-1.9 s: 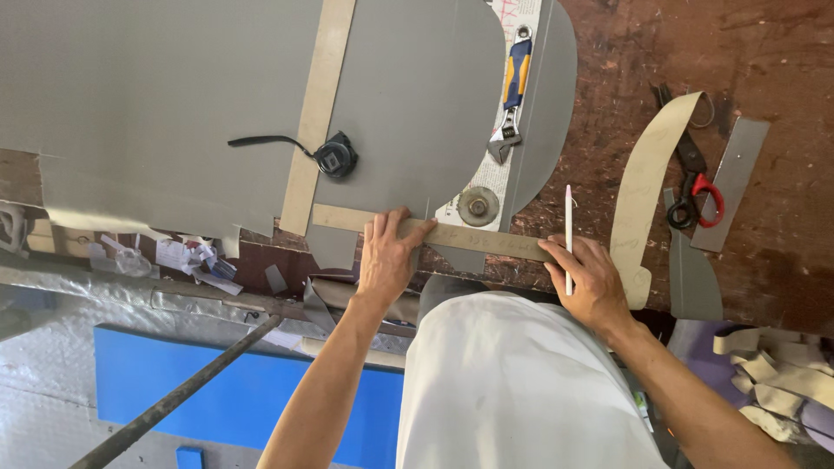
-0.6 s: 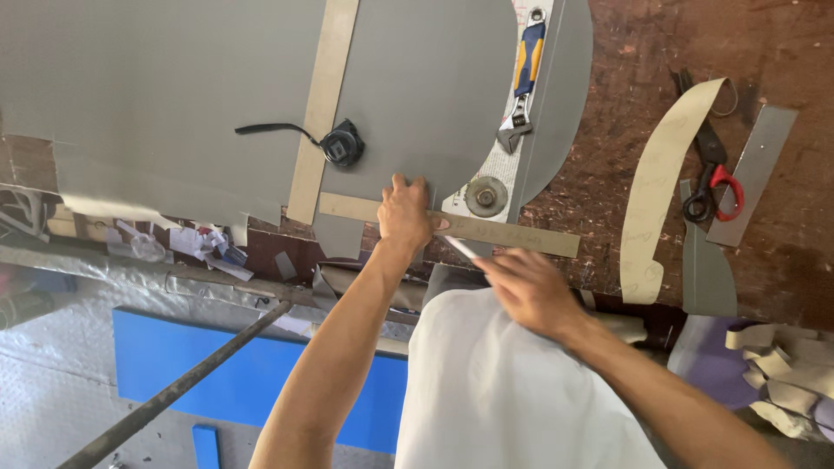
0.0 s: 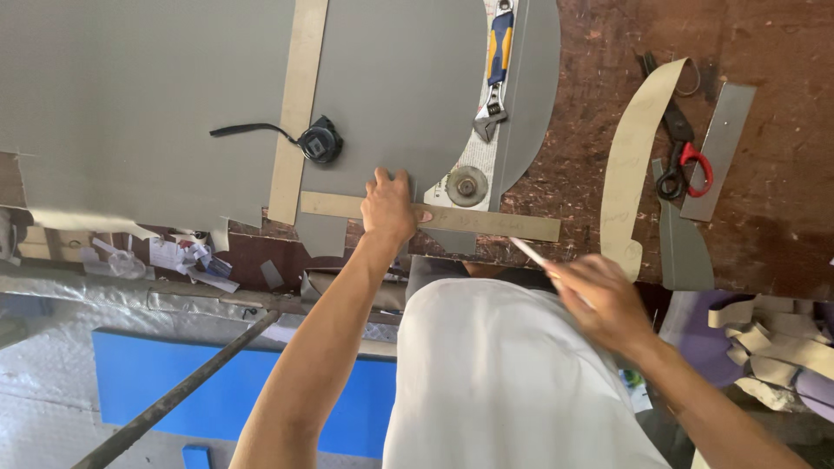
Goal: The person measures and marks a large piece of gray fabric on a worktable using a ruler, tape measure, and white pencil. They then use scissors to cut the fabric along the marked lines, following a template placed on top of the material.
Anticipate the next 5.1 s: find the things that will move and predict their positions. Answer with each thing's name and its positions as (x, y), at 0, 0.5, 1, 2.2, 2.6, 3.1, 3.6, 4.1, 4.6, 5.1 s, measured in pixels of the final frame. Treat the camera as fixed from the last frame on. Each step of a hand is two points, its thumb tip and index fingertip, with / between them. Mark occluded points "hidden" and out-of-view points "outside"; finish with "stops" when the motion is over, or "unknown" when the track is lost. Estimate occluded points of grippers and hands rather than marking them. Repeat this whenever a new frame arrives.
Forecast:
short tan straight ruler strip: (431, 216) (432, 217) (417, 262) (584, 47) stops
white pencil: (551, 271) (567, 240) (532, 230) (597, 154) stops
red and black handled scissors: (678, 130) (678, 130) (678, 130) (678, 130) (679, 130) (705, 141) (564, 237) (551, 241) (552, 242) (537, 242)
left hand: (429, 218)/(403, 183) (425, 218)/(409, 188) (408, 296)/(405, 277) (436, 260)/(444, 251) (445, 234)/(442, 226) (475, 241)/(484, 240) (483, 245)/(491, 247) stops
right hand: (557, 288)/(544, 262) (547, 268)/(546, 237) (528, 266)/(523, 254) (669, 173)/(698, 156) (661, 190)/(693, 154) (699, 213)/(689, 170) (629, 280)/(603, 248) (609, 282)/(592, 258) (606, 282)/(596, 261) (588, 282)/(581, 257)

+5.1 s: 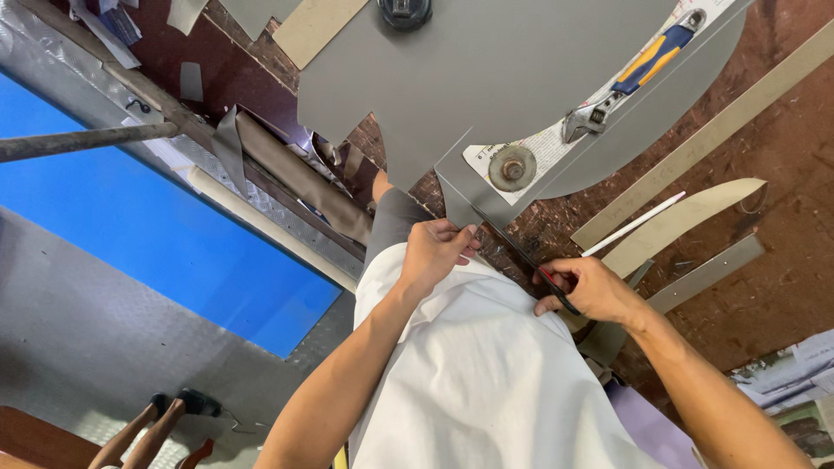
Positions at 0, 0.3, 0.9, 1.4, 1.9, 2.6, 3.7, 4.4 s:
red and black handled scissors: (525, 259) (523, 256) (509, 242) (500, 235) (498, 239) (450, 296) (443, 284) (441, 280)
small gray fabric scrap: (457, 205) (458, 206) (459, 208) (459, 208) (468, 251) hidden hidden hidden
left hand: (473, 228)/(475, 232) (473, 227)/(476, 231) (475, 229)/(476, 238) (476, 232)/(478, 237) (455, 270)/(455, 267) (493, 203)/(530, 176) (483, 211)/(531, 179) (481, 210)/(529, 181)
right hand: (536, 315)/(541, 289) (534, 313)/(539, 291) (519, 299)/(526, 279) (507, 289)/(515, 269) (492, 286)/(521, 269) (415, 328)/(420, 314) (396, 298)/(413, 293) (393, 298)/(408, 292)

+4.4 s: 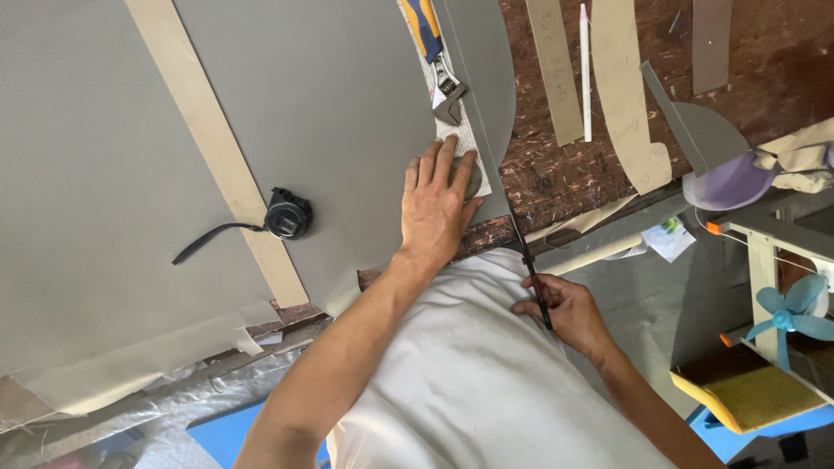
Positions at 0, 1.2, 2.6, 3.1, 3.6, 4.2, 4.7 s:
red and black handled scissors: (528, 258) (520, 245) (512, 218) (508, 204) (505, 196) (501, 179) (497, 164)
left hand: (478, 203)/(473, 151) (477, 204)/(472, 152) (478, 205)/(467, 154) (481, 181)/(463, 143) (454, 154)/(454, 64) (455, 154)/(441, 66) (462, 57)/outside
right hand: (517, 308)/(522, 288) (504, 295)/(518, 278) (494, 267)/(506, 251) (492, 254)/(501, 240) (490, 249)/(499, 236) (485, 231)/(492, 216) (482, 219)/(490, 204)

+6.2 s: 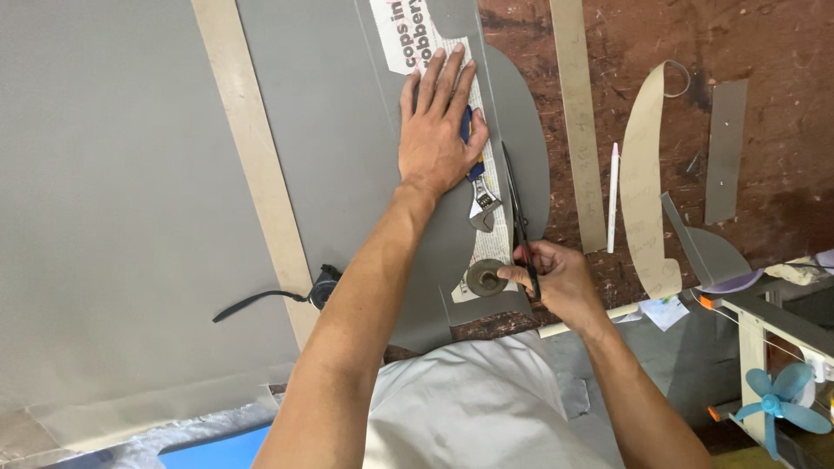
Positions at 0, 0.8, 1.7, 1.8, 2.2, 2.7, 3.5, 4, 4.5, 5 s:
red and black handled scissors: (520, 221) (512, 186) (507, 159) (506, 151) (507, 149) (505, 132) (508, 120) (599, 34) (580, 19) (576, 19)
right hand: (501, 270)/(513, 263) (488, 235)/(500, 229) (485, 211)/(499, 203) (485, 204)/(497, 198) (485, 201)/(499, 192) (484, 185)/(497, 179) (496, 170)/(501, 167) (642, 79)/(636, 55) (639, 53)/(622, 30) (632, 51)/(618, 30)

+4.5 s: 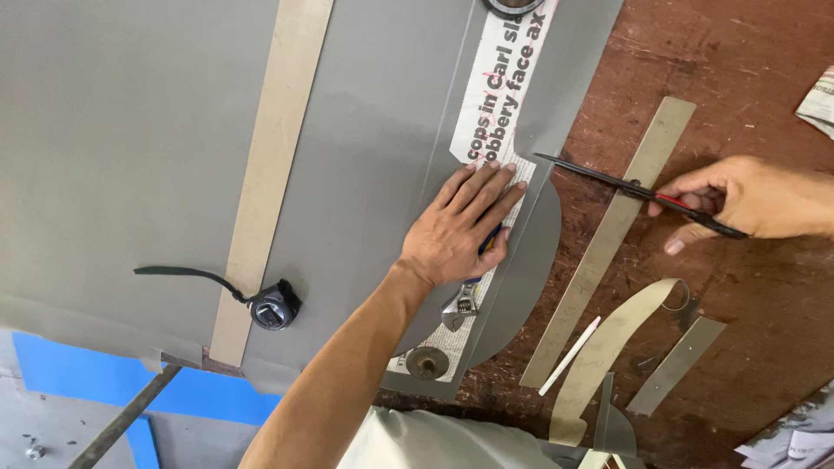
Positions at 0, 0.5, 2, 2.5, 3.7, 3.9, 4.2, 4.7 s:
red and black handled scissors: (633, 189) (631, 189) (604, 216) (567, 236) (515, 218) (516, 209) (517, 192) (525, 160)
left hand: (505, 229)/(521, 182) (503, 230)/(520, 184) (503, 227)/(519, 183) (503, 229)/(518, 183) (487, 154)/(520, 94) (489, 149)/(521, 87) (489, 145)/(521, 73) (477, 147)/(508, 64)
right hand: (661, 255)/(660, 220) (658, 253)/(657, 219) (611, 277)/(606, 250) (557, 294)/(562, 277) (476, 263)/(486, 259) (471, 252)/(486, 246) (469, 234)/(483, 232) (476, 202)/(488, 198)

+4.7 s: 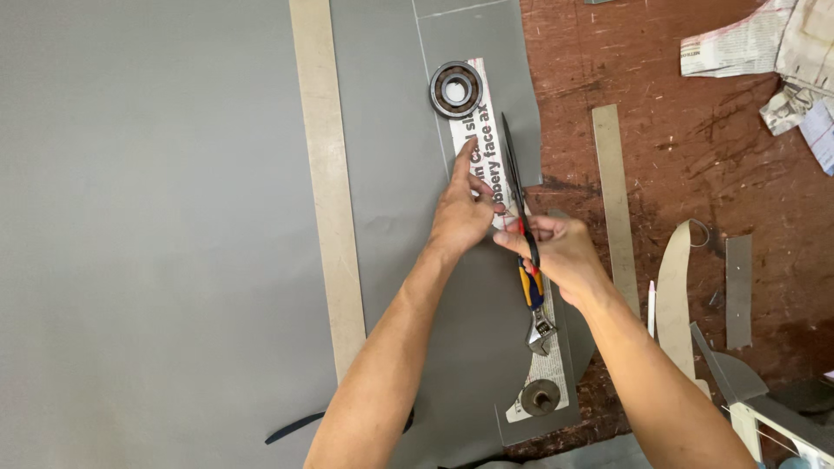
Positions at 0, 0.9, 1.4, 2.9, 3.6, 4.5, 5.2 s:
red and black handled scissors: (520, 195) (516, 168) (513, 147) (503, 95) (602, 277) (575, 458) outside
left hand: (480, 205)/(470, 142) (479, 204)/(468, 136) (476, 204)/(466, 140) (485, 206)/(468, 138) (510, 284)/(546, 242) (499, 304)/(518, 274) (472, 454)/(466, 435)
right hand: (503, 243)/(509, 236) (498, 208)/(502, 206) (497, 186)/(503, 184) (480, 135)/(491, 135) (583, 326)/(583, 304) outside outside

